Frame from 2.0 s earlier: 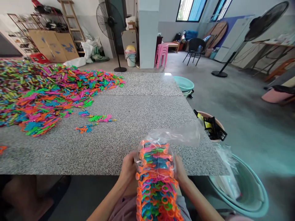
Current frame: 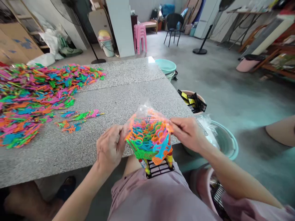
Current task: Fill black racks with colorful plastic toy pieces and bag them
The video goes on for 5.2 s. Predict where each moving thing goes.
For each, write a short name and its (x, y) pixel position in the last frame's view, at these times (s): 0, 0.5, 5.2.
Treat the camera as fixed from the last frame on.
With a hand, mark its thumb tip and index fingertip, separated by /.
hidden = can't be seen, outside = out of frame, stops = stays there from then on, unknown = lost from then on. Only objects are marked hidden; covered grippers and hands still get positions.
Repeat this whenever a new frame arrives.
black rack of colorful toy pieces: (150, 140) (145, 125) hidden
clear plastic bag: (148, 126) (143, 118) hidden
left hand: (124, 132)/(125, 138) (109, 104)/(108, 117) unknown
right hand: (167, 126)/(178, 138) (160, 92)/(177, 103) outside

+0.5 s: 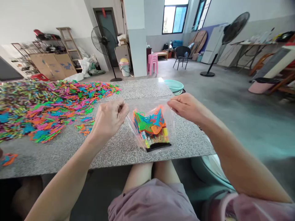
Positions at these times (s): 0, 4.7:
right hand: (164, 103)/(178, 112) outside

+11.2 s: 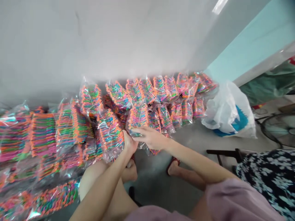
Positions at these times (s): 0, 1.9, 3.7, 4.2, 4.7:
bagged rack of colorful toys: (138, 118) (149, 118) stops
bagged rack of colorful toys: (62, 195) hidden hidden outside outside
left hand: (124, 129)/(133, 124) (140, 150)/(141, 151) unknown
right hand: (142, 140)/(136, 139) (182, 147)/(180, 149) (155, 154)/(155, 148) (120, 148)/(119, 143) (91, 99)/(97, 94)

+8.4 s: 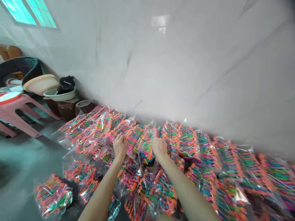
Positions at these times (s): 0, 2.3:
bagged rack of colorful toys: (147, 142) (158, 129)
right hand: (155, 138)/(155, 140) outside/(183, 216)

